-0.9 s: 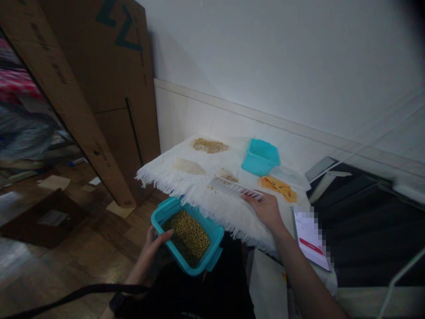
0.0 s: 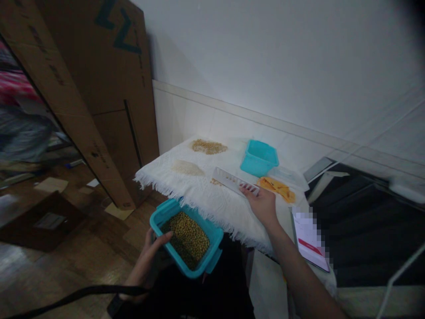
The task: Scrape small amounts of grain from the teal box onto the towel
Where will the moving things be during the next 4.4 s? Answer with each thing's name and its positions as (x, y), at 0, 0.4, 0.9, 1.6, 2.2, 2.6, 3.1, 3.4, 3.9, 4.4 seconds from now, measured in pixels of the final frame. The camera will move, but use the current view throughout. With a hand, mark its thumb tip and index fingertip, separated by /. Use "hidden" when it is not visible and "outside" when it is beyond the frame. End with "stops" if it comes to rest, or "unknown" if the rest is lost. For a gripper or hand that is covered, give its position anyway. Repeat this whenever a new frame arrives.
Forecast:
white slotted plastic scraper: (236, 183) (241, 187) (236, 184) (230, 188) (224, 211) (247, 185) (249, 192) (247, 194) (242, 193) (236, 196)
right hand: (242, 186)/(241, 189) (246, 192)/(245, 194) (241, 189)/(240, 190) (236, 192)/(234, 194) (232, 213)/(229, 212) (253, 190)/(253, 193) (256, 198)/(255, 201) (254, 200)/(252, 201) (248, 198)/(246, 199) (242, 203)/(239, 203)

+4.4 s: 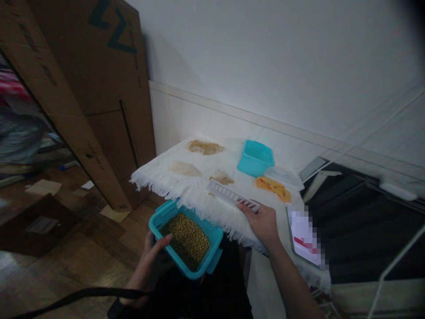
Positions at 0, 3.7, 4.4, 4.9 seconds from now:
white slotted plastic scraper: (233, 196) (243, 210) (226, 214) (251, 195)
left hand: (172, 232)/(162, 225) (174, 234)/(169, 218) (171, 233)/(165, 221) unknown
right hand: (239, 203)/(236, 203) (248, 217)/(246, 215) (232, 219)/(227, 219) (255, 202)/(257, 204)

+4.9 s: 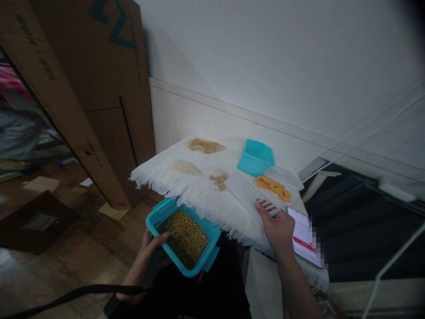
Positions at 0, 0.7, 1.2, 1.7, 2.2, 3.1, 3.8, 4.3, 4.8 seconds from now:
white slotted plastic scraper: (251, 194) (243, 194) (243, 199) (235, 202) (246, 199) (243, 196) (243, 196) (238, 197) (231, 201)
right hand: (255, 201)/(257, 203) (249, 201)/(248, 202) (248, 205)/(247, 206) (240, 208)/(237, 208) (249, 208)/(248, 207) (247, 203)/(247, 203) (247, 203)/(247, 202) (244, 202)/(242, 202) (237, 207)/(234, 206)

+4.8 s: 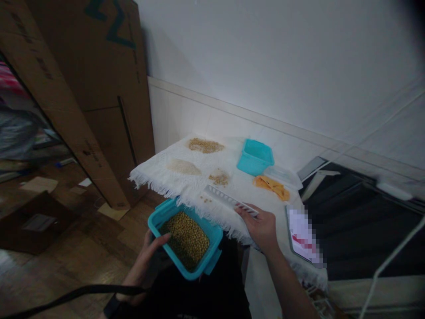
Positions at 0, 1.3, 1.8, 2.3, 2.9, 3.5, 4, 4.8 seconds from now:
white slotted plastic scraper: (230, 201) (235, 185) (234, 188) (231, 191) (225, 199) (245, 191) (244, 192) (242, 194)
right hand: (237, 207)/(234, 206) (241, 192)/(239, 191) (241, 193)/(239, 194) (237, 196)/(235, 196) (230, 203)/(228, 202) (250, 199)/(249, 201) (249, 198)/(249, 198) (247, 201)/(246, 201)

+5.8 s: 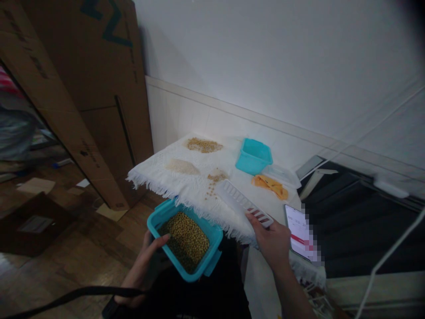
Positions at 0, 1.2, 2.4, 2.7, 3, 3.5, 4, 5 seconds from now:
white slotted plastic scraper: (243, 205) (225, 208) (229, 193) (228, 194) (228, 195) (226, 195) (219, 209) (239, 180)
right hand: (248, 213)/(247, 213) (231, 215)/(227, 214) (234, 200)/(232, 199) (233, 201)/(231, 201) (233, 203)/(231, 203) (230, 203)/(227, 203) (225, 214)/(220, 212) (246, 178)/(248, 178)

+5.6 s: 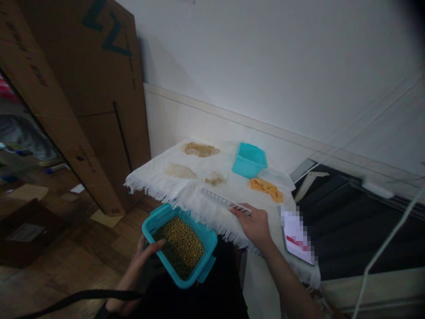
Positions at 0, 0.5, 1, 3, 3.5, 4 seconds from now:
white slotted plastic scraper: (226, 202) (217, 188) (232, 177) (219, 172) (223, 172) (220, 176)
right hand: (233, 207)/(229, 208) (224, 192)/(225, 194) (237, 178)/(239, 178) (225, 176)/(225, 176) (227, 175)/(228, 178) (224, 177)/(227, 183)

